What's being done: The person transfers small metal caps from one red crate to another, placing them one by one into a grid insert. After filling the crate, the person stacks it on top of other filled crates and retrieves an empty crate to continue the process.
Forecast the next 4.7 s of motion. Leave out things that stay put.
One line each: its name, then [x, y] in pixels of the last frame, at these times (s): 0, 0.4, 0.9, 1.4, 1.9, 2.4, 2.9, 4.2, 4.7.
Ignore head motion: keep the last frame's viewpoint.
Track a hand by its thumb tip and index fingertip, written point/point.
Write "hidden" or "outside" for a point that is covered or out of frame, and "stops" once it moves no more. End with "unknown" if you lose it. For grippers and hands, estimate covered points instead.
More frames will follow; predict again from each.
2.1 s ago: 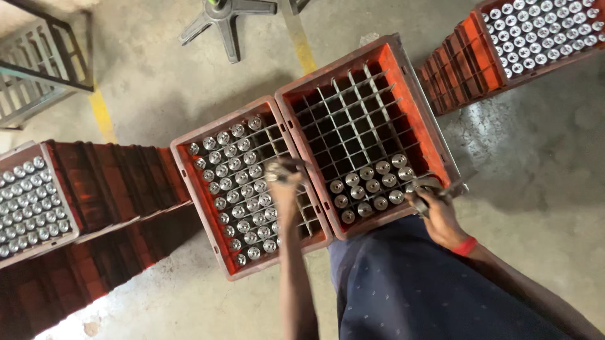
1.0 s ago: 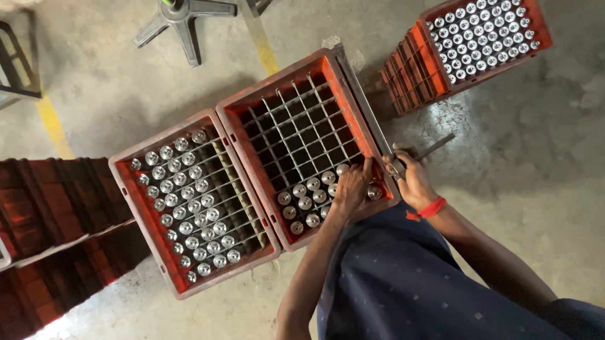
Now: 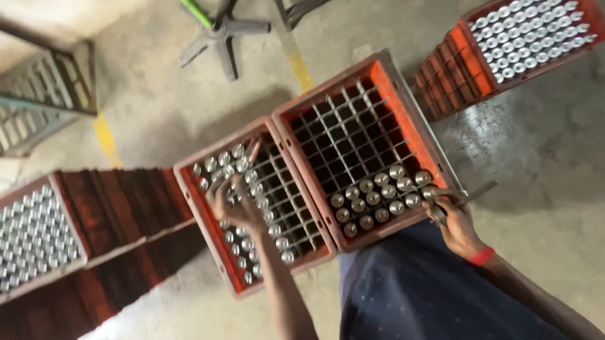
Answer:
metal gauge tool with rod handle: [452, 204] [435, 197] [440, 205] [402, 181] [418, 182] [460, 159] [448, 178] [415, 170] [431, 178]
shiny metal cap: [251, 154] [250, 153] [266, 194] [381, 215] [404, 209] [413, 163] stops
shiny metal cap: [277, 245] [277, 245] [277, 245] [277, 245] [277, 245] [277, 245] [285, 242] [367, 206] [330, 187]
left hand: [239, 174]/[234, 174] [255, 153]/[234, 151] [260, 206]/[252, 188] [388, 220]/[371, 204] [408, 224]/[396, 213] [409, 201]/[397, 173] [293, 240]/[274, 238] [374, 210]/[357, 194] [313, 222]/[307, 214]
right hand: [439, 198]/[435, 194] [420, 195]/[419, 189] [425, 201]/[422, 195] [382, 180]/[380, 177] [393, 188]/[389, 188] [448, 150]/[447, 146] [433, 171]/[432, 167] [401, 165]/[397, 161] [417, 173]/[415, 170]

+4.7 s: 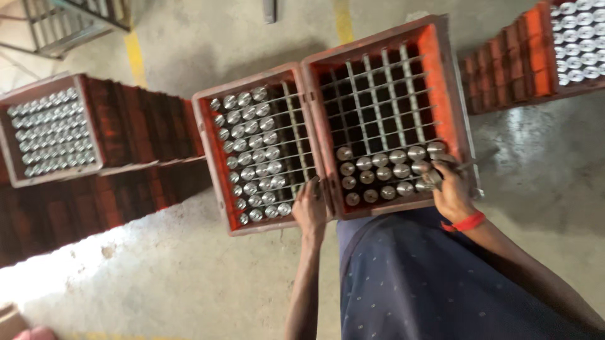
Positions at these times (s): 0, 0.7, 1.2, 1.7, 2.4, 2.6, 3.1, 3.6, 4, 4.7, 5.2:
metal gauge tool with rod handle: [450, 172] [442, 183] [415, 167] [433, 162] [446, 179] [434, 175] [408, 165] [437, 158] [447, 164] [436, 180] [409, 176]
shiny metal cap: [285, 209] [275, 216] [381, 198] [374, 179] [340, 138] stops
shiny metal cap: [278, 181] [278, 181] [278, 181] [278, 181] [283, 181] [280, 183] [372, 193] [385, 180] [331, 129] [335, 123] [335, 123]
shiny metal cap: [275, 167] [275, 167] [275, 167] [275, 167] [275, 167] [275, 167] [275, 167] [275, 167] [275, 167] [273, 181] [386, 197]
left hand: [318, 186]/[314, 177] [281, 224]/[270, 215] [385, 201]/[382, 194] [373, 190]/[374, 173] [296, 183]/[279, 176] [297, 187]/[279, 179] [381, 197]/[376, 190] [393, 193]/[382, 173] [329, 149]/[334, 125] [285, 188]/[274, 170] [394, 204]/[385, 192]
right hand: [437, 163]/[435, 159] [424, 176]/[423, 173] [391, 164]/[389, 164] [421, 152]/[419, 149] [430, 169]/[429, 166] [417, 169]/[415, 166] [387, 164]/[384, 164] [423, 149]/[420, 145] [432, 159]/[432, 151] [418, 174]/[417, 169] [387, 171]/[383, 168]

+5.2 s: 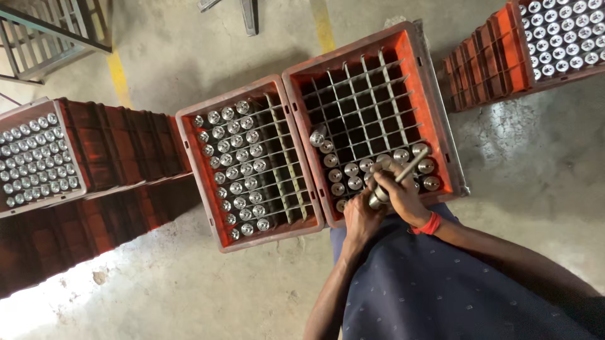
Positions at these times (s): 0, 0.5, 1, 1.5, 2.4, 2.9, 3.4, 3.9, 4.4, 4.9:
metal gauge tool with rod handle: [398, 178] [448, 149] [443, 176] [432, 181] [432, 152] [434, 177] [432, 179] [390, 168] [432, 149] [436, 176]
shiny metal cap: [376, 200] [325, 137] [316, 115] stops
shiny metal cap: [259, 165] [259, 165] [259, 165] [260, 179] [360, 172] [310, 100] stops
shiny metal cap: [256, 150] [256, 150] [256, 150] [256, 150] [256, 150] [256, 150] [248, 167] [366, 199] [340, 157] [305, 83]
left hand: [386, 206]/[377, 195] [328, 145]/[309, 128] [284, 155]/[278, 151] [268, 187]/[256, 169] [361, 178]/[365, 163] [300, 122]/[300, 116] [266, 161]/[249, 156] [372, 203]/[367, 193] [344, 163]/[343, 157] [308, 130]/[306, 133]
right hand: [376, 174]/[372, 172] [432, 139]/[430, 135] [425, 172]/[422, 166] [413, 175]/[410, 171] [418, 143]/[417, 137] [423, 170]/[420, 165] [414, 173]/[414, 168] [371, 167]/[369, 165] [416, 146]/[412, 136] [431, 161]/[427, 161]

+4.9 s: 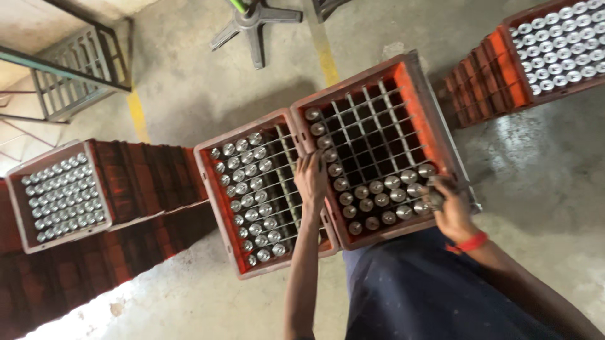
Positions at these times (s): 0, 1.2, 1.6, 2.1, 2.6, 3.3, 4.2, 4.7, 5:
metal gauge tool with rod handle: [446, 193] [410, 199] [439, 169] [449, 190] [437, 221] [403, 199] [461, 200] [455, 214] [426, 201]
shiny metal cap: [265, 165] [395, 222] [354, 184] [356, 178] stops
shiny metal cap: [260, 152] [260, 152] [260, 152] [260, 152] [250, 168] [381, 221] [351, 164] stops
shiny metal cap: [255, 139] [255, 139] [255, 139] [255, 139] [255, 139] [255, 139] [255, 139] [253, 145] [299, 185]
left hand: [317, 154]/[315, 157] [406, 229]/[395, 217] [356, 192]/[346, 175] [273, 166]/[266, 163] [264, 165]/[248, 160] [390, 225]/[381, 217] [297, 164]/[297, 162] [267, 139]/[254, 136] [317, 176]/[318, 178]
right hand: [441, 178]/[436, 178] [387, 200]/[383, 198] [421, 182]/[413, 167] [447, 171]/[437, 178] [424, 211]/[416, 211] [380, 195]/[377, 192] [447, 191]/[445, 186] [442, 206]/[442, 200] [411, 197]/[408, 192]

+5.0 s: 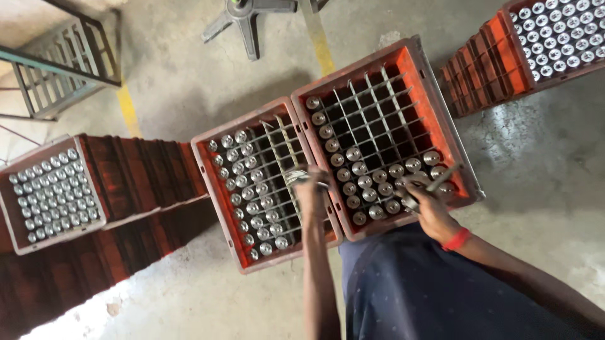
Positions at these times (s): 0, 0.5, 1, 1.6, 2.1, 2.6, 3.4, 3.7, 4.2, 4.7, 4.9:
metal gauge tool with rod handle: [426, 191] [410, 197] [455, 155] [446, 176] [427, 184] [418, 189] [447, 180] [441, 178] [433, 184] [415, 187] [421, 182]
shiny metal cap: [301, 177] [397, 220] [345, 140] stops
shiny metal cap: [276, 229] [276, 229] [276, 229] [281, 225] [287, 223] [402, 212] [374, 162] stops
shiny metal cap: [281, 243] [281, 243] [281, 243] [281, 243] [281, 243] [281, 243] [281, 243] [284, 240] [275, 235] [401, 212] [411, 207]
left hand: [316, 168]/[317, 170] [408, 228]/[399, 213] [337, 153]/[340, 131] [288, 221]/[270, 219] [304, 218]/[297, 209] [412, 220]/[400, 211] [353, 194]/[350, 189] [292, 236]/[272, 237] [280, 232]/[273, 222] [406, 221]/[400, 210] [417, 220]/[408, 209]
right hand: [411, 187]/[408, 182] [387, 198]/[382, 195] [440, 144]/[437, 142] [430, 172]/[428, 170] [409, 183]/[407, 181] [395, 188]/[391, 186] [435, 171]/[435, 166] [426, 173]/[423, 170] [414, 184]/[410, 181] [394, 185]/[392, 181] [403, 182]/[398, 177]

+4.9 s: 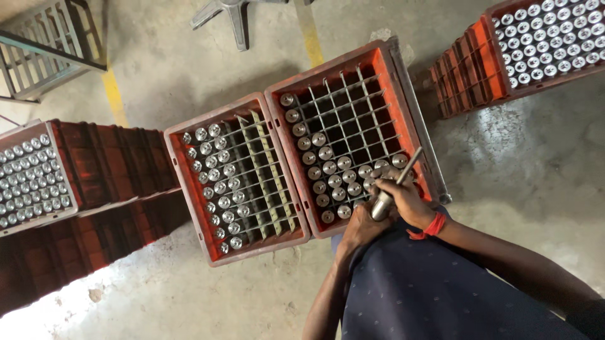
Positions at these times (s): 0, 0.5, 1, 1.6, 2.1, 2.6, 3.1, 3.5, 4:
metal gauge tool with rod handle: [398, 182] [422, 174] [416, 177] [385, 176] [410, 168] [436, 173] [414, 176] [389, 182] [398, 185]
shiny metal cap: [381, 207] [363, 158] stops
shiny metal cap: [243, 211] [243, 211] [249, 208] [346, 209] [380, 199] [378, 151] stops
shiny metal cap: [238, 197] [238, 197] [238, 197] [238, 197] [238, 197] [238, 197] [244, 194] [308, 197] [381, 210]
left hand: [392, 219]/[385, 208] [357, 176]/[357, 164] [267, 205]/[251, 202] [361, 205]/[356, 201] [394, 206]/[384, 188] [362, 178]/[360, 169] [259, 191]/[243, 189] [324, 191]/[322, 196] [388, 223]/[382, 212]
right hand: [381, 181]/[376, 176] [411, 170]/[409, 164] [402, 173]/[399, 170] [367, 176]/[365, 177] [396, 159]/[392, 158] [421, 166]/[418, 161] [395, 179]/[392, 175] [375, 187]/[366, 180] [377, 187]/[372, 185]

